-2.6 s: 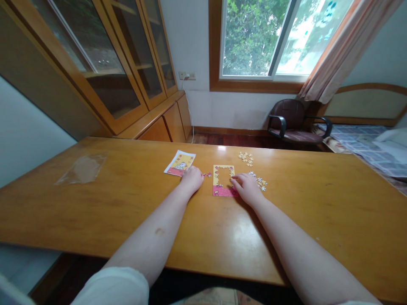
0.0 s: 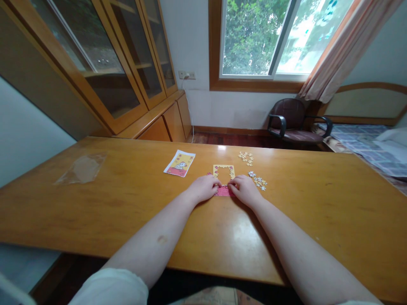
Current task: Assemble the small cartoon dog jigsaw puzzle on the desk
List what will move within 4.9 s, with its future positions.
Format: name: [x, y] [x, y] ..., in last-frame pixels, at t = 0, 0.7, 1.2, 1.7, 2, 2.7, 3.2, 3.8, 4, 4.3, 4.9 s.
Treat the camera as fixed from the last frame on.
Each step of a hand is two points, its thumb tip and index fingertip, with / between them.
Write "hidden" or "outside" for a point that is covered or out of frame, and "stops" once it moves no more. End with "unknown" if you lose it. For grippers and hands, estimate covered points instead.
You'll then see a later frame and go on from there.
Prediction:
pink puzzle piece: [209, 174] [209, 174] [209, 174] [210, 175] [209, 175] [207, 175] [208, 177] [215, 174] [223, 181] [225, 182] [227, 182]
left hand: [217, 187]/[222, 188] [217, 187]/[222, 188] [217, 184]/[221, 184] [210, 179]/[211, 174] [209, 179]/[210, 176] [207, 176]/[208, 176] [208, 179]/[208, 178] [213, 177]/[214, 175] [221, 181]/[222, 177] [225, 184]/[224, 176] [226, 183]/[225, 177]

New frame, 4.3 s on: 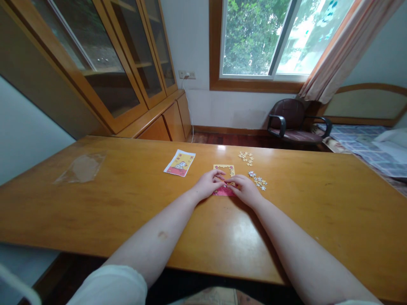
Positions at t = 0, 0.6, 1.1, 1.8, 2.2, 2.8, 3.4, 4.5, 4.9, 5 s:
pink puzzle piece: [225, 182] [227, 182] [227, 183] [226, 184] [225, 184] [222, 190] [221, 189] [229, 186] stops
left hand: [225, 183]/[224, 175] [226, 183]/[225, 177] [228, 184]/[224, 182] [226, 182]/[222, 181] [225, 183]/[220, 182] [217, 183]/[219, 183] [218, 187]/[219, 188] stops
right hand: [228, 185]/[225, 184] [230, 184]/[229, 180] [227, 186]/[231, 184] [228, 185]/[225, 184] [227, 188]/[226, 179] [231, 184]/[229, 186] [224, 193]/[223, 191] [230, 191]/[232, 188] [235, 186]/[228, 188] [233, 186]/[229, 186]

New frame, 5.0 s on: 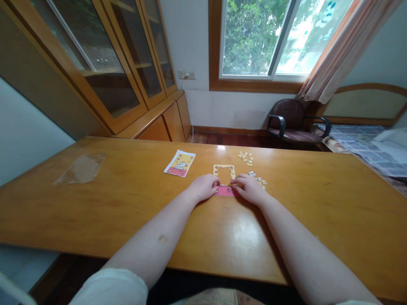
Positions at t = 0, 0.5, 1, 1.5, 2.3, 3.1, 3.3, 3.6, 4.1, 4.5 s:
left hand: [217, 187]/[219, 186] [217, 187]/[219, 186] [216, 187]/[219, 186] [217, 187]/[220, 186] [217, 186]/[219, 183] [213, 184]/[217, 177] stops
right hand: [234, 187]/[230, 186] [233, 187]/[229, 187] [230, 191]/[229, 187] [231, 187]/[230, 186] [232, 188]/[230, 188] [232, 187]/[231, 188] [232, 187]/[231, 189] [231, 187]/[231, 191] [233, 186]/[234, 189] [261, 177]/[260, 178]

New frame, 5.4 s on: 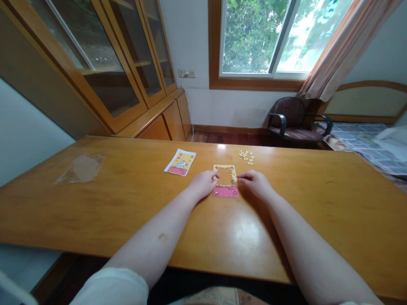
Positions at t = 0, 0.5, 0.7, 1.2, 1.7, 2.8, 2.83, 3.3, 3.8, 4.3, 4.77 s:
white and yellow puzzle piece: [238, 177] [228, 182] [227, 182] [228, 182] [226, 183] [221, 184] stops
left hand: [217, 180]/[219, 179] [226, 184]/[225, 186] [224, 182]/[223, 186] [216, 180]/[217, 180] [223, 185]/[223, 181] [219, 186]/[217, 184] [219, 186]/[217, 184] [212, 182]/[216, 185] stops
right hand: [240, 179]/[237, 178] [230, 183]/[230, 183] [231, 183]/[229, 182] [232, 182]/[231, 184] [230, 183]/[228, 185] [227, 188]/[225, 186] [227, 188]/[225, 186] [225, 192]/[222, 188] stops

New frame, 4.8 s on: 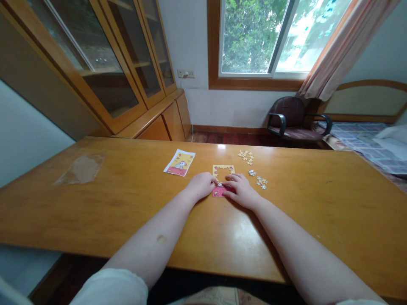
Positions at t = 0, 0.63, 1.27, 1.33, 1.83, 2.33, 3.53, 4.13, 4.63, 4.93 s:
white and yellow puzzle piece: hidden hidden hidden hidden [256, 175] [243, 177] [226, 186] [224, 184] stops
left hand: [213, 184]/[218, 186] [213, 183]/[218, 184] [213, 183]/[218, 183] [213, 183]/[218, 183] [213, 183]/[218, 183] [213, 183]/[218, 184] [220, 189]/[220, 185] stops
right hand: [223, 193]/[222, 186] [224, 192]/[223, 186] [232, 185]/[231, 186] [237, 181]/[236, 183] [261, 177]/[257, 176] [250, 178]/[242, 175] [228, 190]/[228, 195] [227, 192]/[224, 192] [226, 193]/[224, 189] [226, 193]/[223, 189]

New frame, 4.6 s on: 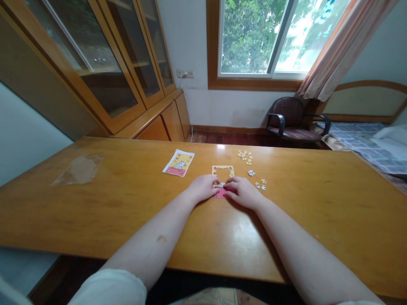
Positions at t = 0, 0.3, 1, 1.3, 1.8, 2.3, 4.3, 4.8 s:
white puzzle piece: [251, 173] [251, 173] [251, 173] [251, 173] [251, 173] [250, 172] [242, 176] [242, 176]
right hand: [225, 193]/[223, 189] [225, 193]/[223, 189] [223, 194]/[223, 189] [223, 194]/[224, 188] [224, 194]/[224, 188] [252, 172]/[254, 169] unknown

